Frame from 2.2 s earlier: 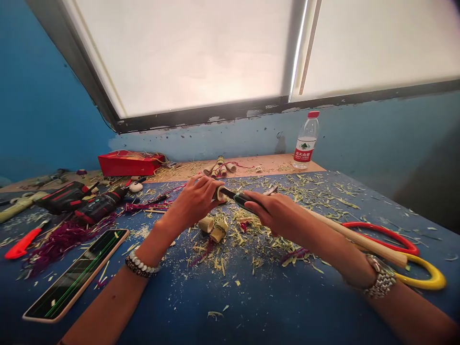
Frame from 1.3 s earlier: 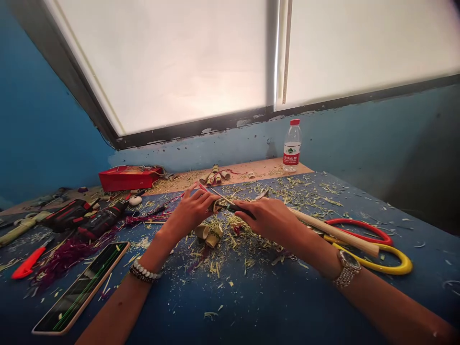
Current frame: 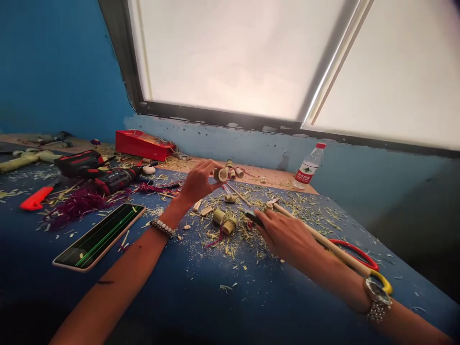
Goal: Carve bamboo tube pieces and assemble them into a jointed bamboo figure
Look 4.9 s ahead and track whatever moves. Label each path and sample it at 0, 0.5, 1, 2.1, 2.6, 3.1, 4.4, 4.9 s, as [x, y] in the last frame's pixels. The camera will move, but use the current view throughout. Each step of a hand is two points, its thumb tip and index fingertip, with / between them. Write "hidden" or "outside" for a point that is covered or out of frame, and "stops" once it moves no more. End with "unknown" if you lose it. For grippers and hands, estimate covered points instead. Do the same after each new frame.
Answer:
green utility knife: [255, 219] [259, 230] [264, 241] stops
short hollow bamboo tube: [221, 174] [224, 177] [226, 182] [226, 185] [228, 188] [227, 193] [222, 200] [222, 199]
short bamboo piece with carved end: [218, 218] [246, 207] [273, 197] [270, 202] [267, 203] [269, 204] [265, 209] [268, 204]
left hand: [226, 181]/[223, 172] [229, 184]/[226, 173] [232, 188]/[233, 175] [233, 193]/[230, 183] [233, 196]/[231, 185] [233, 200]/[228, 189] [228, 209]/[226, 200] [229, 206]/[226, 202]
right hand: [260, 227]/[258, 222] [216, 222]/[214, 215] [274, 199]/[269, 194] [271, 204]/[266, 198] [268, 203]/[260, 199] [269, 205]/[259, 200] [266, 211]/[261, 200] [274, 202]/[270, 192]

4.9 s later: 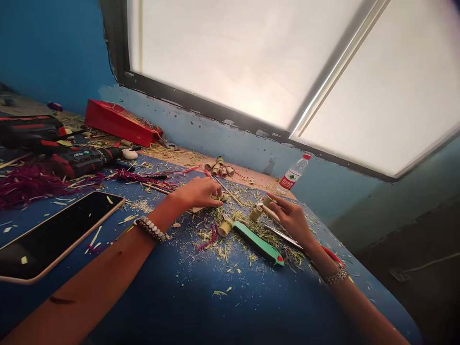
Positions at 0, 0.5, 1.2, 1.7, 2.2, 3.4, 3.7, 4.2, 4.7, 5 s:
short hollow bamboo tube: [215, 196] [214, 198] [215, 198] [214, 198] [214, 191] [225, 188] [227, 188] [222, 194] [225, 201] [227, 196]
short bamboo piece with carved end: [259, 206] [258, 206] [257, 211] [255, 214] [224, 196] [233, 190] hidden hidden hidden hidden
left hand: [222, 205]/[219, 200] [218, 206]/[217, 199] [219, 205]/[217, 198] [215, 208]/[215, 197] [210, 198]/[218, 189] [229, 196]/[230, 185] [230, 192]/[231, 182] [224, 201]/[223, 197] [226, 206]/[226, 208] [227, 198]/[228, 199]
right hand: [267, 205]/[263, 194] [262, 210]/[259, 197] [257, 219]/[254, 207] [257, 214]/[254, 210] [225, 202]/[222, 196] [233, 192]/[232, 189] [233, 191]/[231, 188] [232, 200]/[226, 197] [228, 203]/[227, 202] [231, 196]/[229, 198]

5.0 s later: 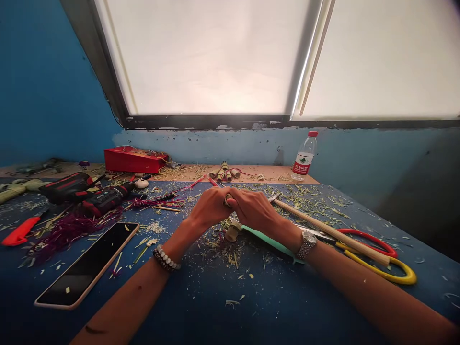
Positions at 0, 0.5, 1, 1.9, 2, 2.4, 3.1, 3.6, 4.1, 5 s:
green utility knife: [267, 240] [267, 240] [267, 240] [267, 240] [267, 240] [265, 233] [265, 194] [268, 200] [266, 202] [264, 203]
short hollow bamboo tube: [228, 200] [231, 197] [214, 189] [216, 177] [218, 178] [216, 186] [225, 183] [232, 193] stops
short bamboo piece with carved end: hidden hidden [236, 192] [222, 210] stops
left hand: [228, 202]/[230, 203] [231, 196]/[229, 199] [219, 194]/[213, 186] [226, 179]/[220, 179] [223, 175]/[217, 178] [219, 172]/[218, 182] [234, 186]/[234, 193] [242, 200]/[239, 210] [233, 192]/[234, 204] [230, 192]/[231, 204]
right hand: [229, 200]/[230, 202] [230, 189]/[245, 209] [239, 182]/[244, 206] [255, 170]/[248, 176] [254, 180]/[251, 187] [262, 243]/[268, 239] [260, 195]/[254, 193] [262, 206]/[259, 199] [261, 206]/[259, 200] [258, 208]/[253, 199]

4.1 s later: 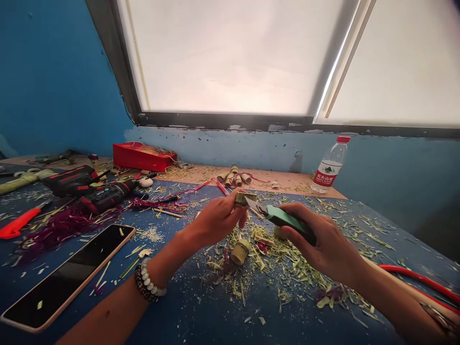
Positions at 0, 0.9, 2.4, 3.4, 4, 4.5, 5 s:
green utility knife: [287, 221] [284, 222] [299, 206] [283, 222] [289, 219] [295, 221] [287, 223]
short hollow bamboo tube: [242, 200] [241, 199] [237, 187] [236, 202] [259, 218] [267, 215] [239, 199]
left hand: [245, 204]/[244, 218] [240, 203]/[240, 217] [236, 194]/[226, 210] [242, 202]/[232, 218] [259, 221]/[241, 234] [270, 229]/[271, 196] [240, 205]/[235, 195]
right hand: [281, 227]/[277, 216] [276, 229]/[269, 214] [289, 207]/[283, 189] [276, 230]/[264, 205] [266, 230]/[268, 223] [281, 219]/[278, 231] [283, 225]/[273, 226]

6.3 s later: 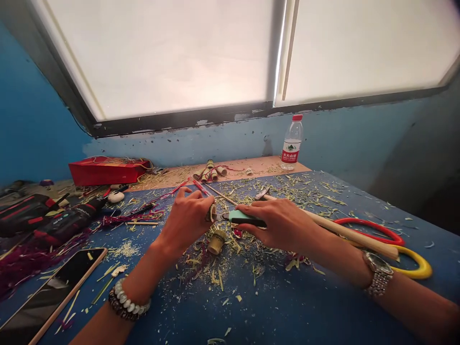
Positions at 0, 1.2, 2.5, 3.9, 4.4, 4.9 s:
green utility knife: [244, 218] [242, 215] [264, 185] [252, 202] [243, 212] [246, 214]
short hollow bamboo tube: [211, 213] [211, 209] [192, 184] [203, 192] [212, 208] [212, 209]
left hand: [207, 211]/[208, 215] [210, 213]/[212, 209] [202, 190]/[190, 183] [210, 200]/[205, 185] [217, 218]/[219, 201] [218, 217]/[217, 205]
right hand: [238, 228]/[236, 218] [237, 219]/[245, 215] [257, 188]/[258, 178] [244, 205]/[237, 193] [240, 220]/[234, 202] [241, 223]/[234, 207]

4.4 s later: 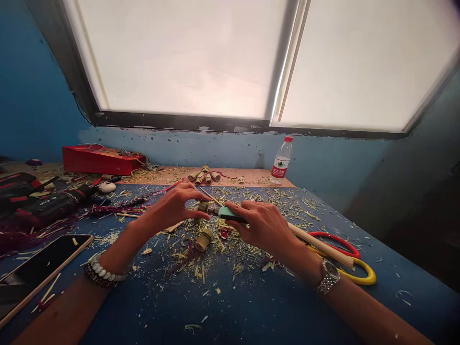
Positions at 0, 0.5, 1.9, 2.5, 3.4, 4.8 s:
left hand: [208, 217]/[211, 202] [209, 216]/[209, 205] [207, 222]/[211, 206] [209, 219]/[214, 207] [206, 206]/[204, 213] [204, 200]/[203, 205]

